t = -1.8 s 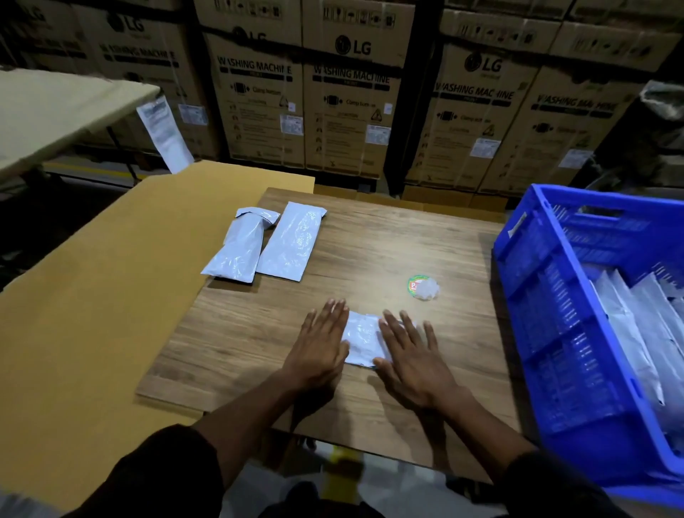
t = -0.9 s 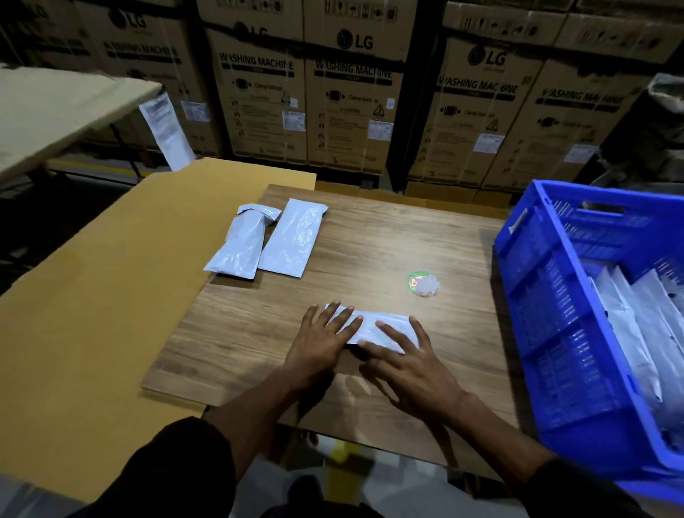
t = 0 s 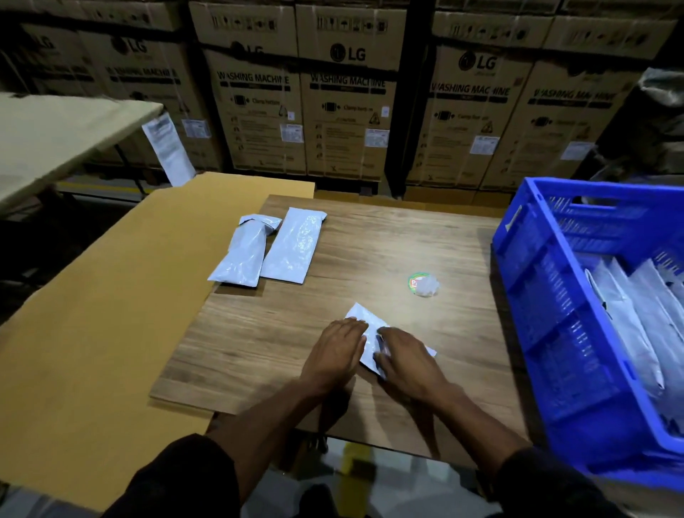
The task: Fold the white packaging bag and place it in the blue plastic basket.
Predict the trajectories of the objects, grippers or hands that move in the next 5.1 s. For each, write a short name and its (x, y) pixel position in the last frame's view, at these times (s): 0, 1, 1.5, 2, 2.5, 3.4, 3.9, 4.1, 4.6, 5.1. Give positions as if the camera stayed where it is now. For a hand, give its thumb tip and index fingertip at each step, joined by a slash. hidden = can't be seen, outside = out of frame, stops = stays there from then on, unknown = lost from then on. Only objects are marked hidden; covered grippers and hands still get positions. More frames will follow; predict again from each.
small white packaging bag: (383, 343) (382, 344) (390, 356) (382, 353) (383, 351) (388, 350) (385, 346) (389, 347) (390, 357) (385, 344)
left hand: (362, 332)/(362, 328) (361, 346)/(364, 329) (361, 350)/(358, 332) (366, 355)/(363, 335) (372, 377)/(364, 335) (351, 333)/(351, 303) (380, 336)/(376, 323) (383, 347)/(382, 330) (366, 354)/(368, 326) (385, 366)/(369, 316)
right hand: (381, 353)/(383, 345) (374, 357)/(381, 328) (409, 375)/(422, 340) (372, 377)/(379, 344) (410, 376)/(402, 354) (426, 346)/(404, 339) (380, 371)/(384, 340) (379, 374)/(384, 339) (390, 386)/(409, 343) (408, 378)/(409, 376)

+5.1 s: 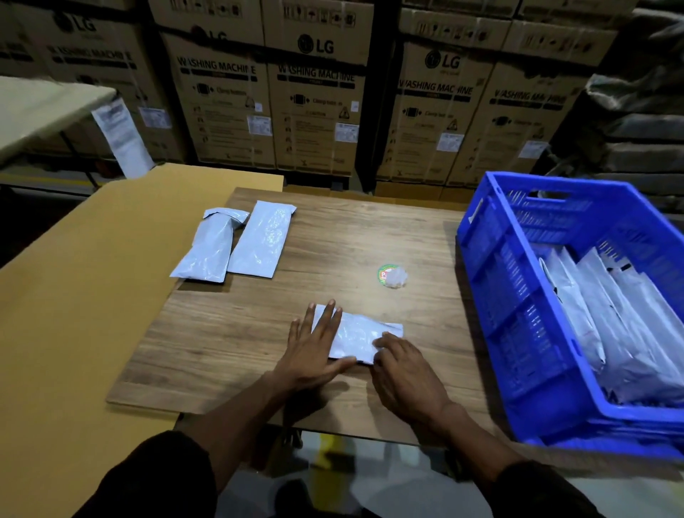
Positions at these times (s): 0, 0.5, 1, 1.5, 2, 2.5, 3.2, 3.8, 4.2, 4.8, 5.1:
small white packaging bag: (356, 335) (362, 334) (392, 301) (589, 225) outside outside outside outside (659, 298) hidden hidden
left hand: (356, 356)/(339, 308) (319, 338)/(349, 318) (340, 352)/(331, 332) (535, 284)/(526, 257) outside/(668, 313) outside/(675, 313) outside (664, 350)/(662, 319) (660, 351)/(650, 313) (564, 237)/(541, 235) (391, 252)/(378, 243)
right hand: (378, 368)/(379, 365) (371, 372)/(367, 374) (399, 319)/(387, 299) (605, 244)/(606, 213) outside outside outside outside (668, 322)/(672, 316) (568, 230)/(566, 226) (418, 230)/(416, 214)

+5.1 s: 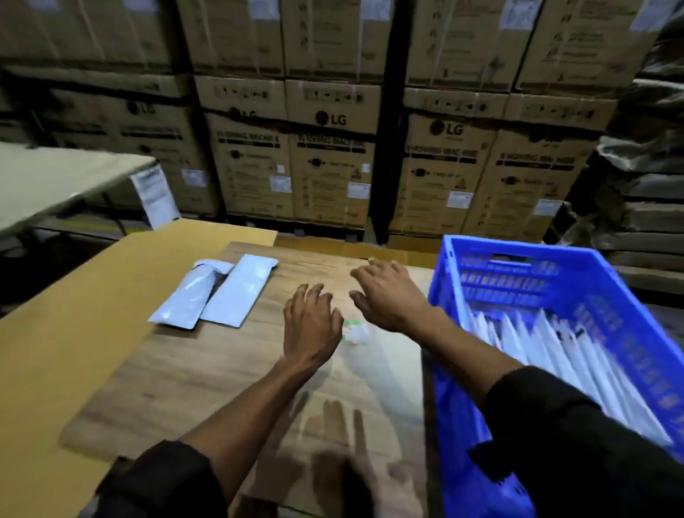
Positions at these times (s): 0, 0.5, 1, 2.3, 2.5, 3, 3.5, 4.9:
long flat white packaging bag: (239, 289) (239, 289) (284, 320) (302, 386) stops
left hand: (333, 310)/(327, 301) (257, 314)/(245, 289) (273, 342)/(274, 326) (294, 394)/(296, 366) (295, 395)/(290, 365) (283, 395)/(274, 362) (288, 369)/(291, 356) (270, 390)/(275, 365)
right hand: (352, 291)/(356, 275) (283, 343)/(296, 328) (291, 341)/(305, 328) (306, 398)/(311, 370) (306, 398)/(311, 370) (305, 396)/(311, 370) (302, 404)/(305, 376) (288, 403)/(289, 378)

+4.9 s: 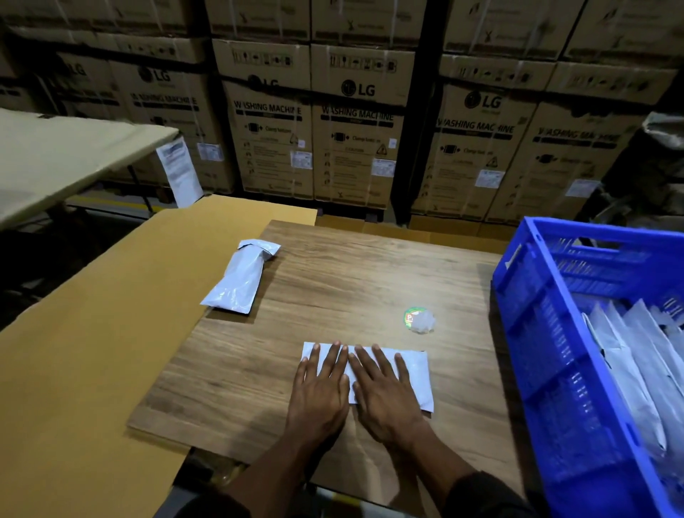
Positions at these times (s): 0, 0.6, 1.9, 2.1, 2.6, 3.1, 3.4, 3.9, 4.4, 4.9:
long flat white packaging bag: (367, 376) (367, 377) (353, 357) (355, 359) (369, 370) stops
left hand: (339, 379)/(341, 353) (344, 387)/(328, 354) (320, 391)/(338, 356) (317, 382)/(336, 349) (349, 377)/(347, 346) (373, 365)/(375, 350) (373, 365)/(371, 348) (359, 368)/(350, 345) (344, 364)/(332, 343) (356, 363)/(354, 352)
right hand: (360, 393)/(355, 367) (394, 390)/(406, 356) (371, 405)/(361, 389) (373, 405)/(372, 410) (403, 372)/(385, 374) (388, 382)/(382, 357) (383, 383)/(384, 357) (375, 372)/(388, 343) (390, 386)/(404, 351) (397, 407)/(401, 372)

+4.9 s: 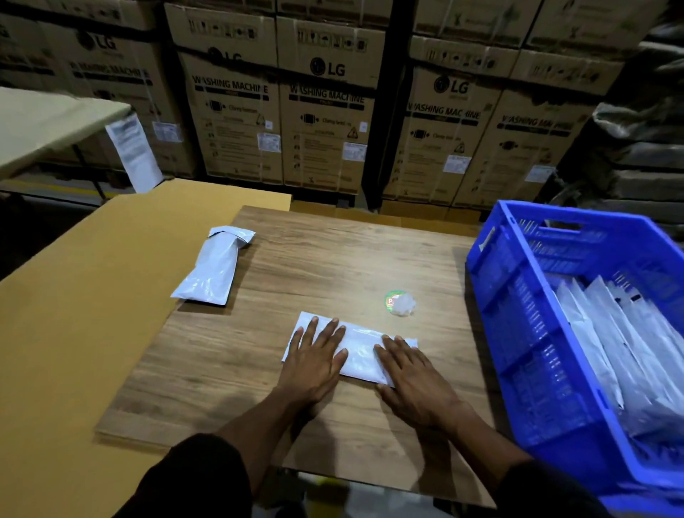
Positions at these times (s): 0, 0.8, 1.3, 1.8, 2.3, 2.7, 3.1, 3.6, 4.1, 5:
long flat white packaging bag: (352, 350) (355, 323) (442, 294) outside outside outside outside outside outside hidden
left hand: (340, 349)/(337, 339) (332, 341)/(333, 302) (357, 350)/(351, 336) (636, 298)/(623, 275) outside outside outside outside/(676, 355) outside/(667, 360) (298, 318)/(286, 300)
right hand: (382, 389)/(384, 355) (379, 366)/(380, 365) (450, 317)/(439, 291) outside outside outside outside outside outside/(682, 353) (356, 305)/(358, 286)

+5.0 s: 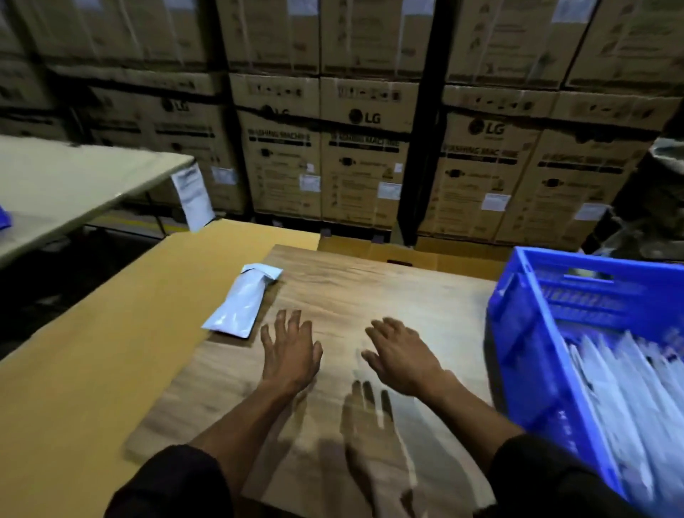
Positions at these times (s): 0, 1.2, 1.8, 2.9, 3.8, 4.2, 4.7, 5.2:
crumpled white packaging bag: (242, 302) (349, 379) (358, 385) (362, 389) stops
left hand: (312, 356)/(303, 337) (311, 409)/(333, 365) (342, 408)/(339, 378) (345, 398)/(338, 370) (328, 388)/(325, 368) (331, 396)/(323, 370) (333, 406)/(322, 367) (331, 396)/(331, 374)
right hand: (365, 349)/(370, 329) (358, 378)/(366, 368) (359, 398)/(363, 367) (357, 405)/(363, 372) (344, 396)/(355, 365) (351, 402)/(368, 369) (364, 406)/(381, 370) (349, 419)/(356, 380)

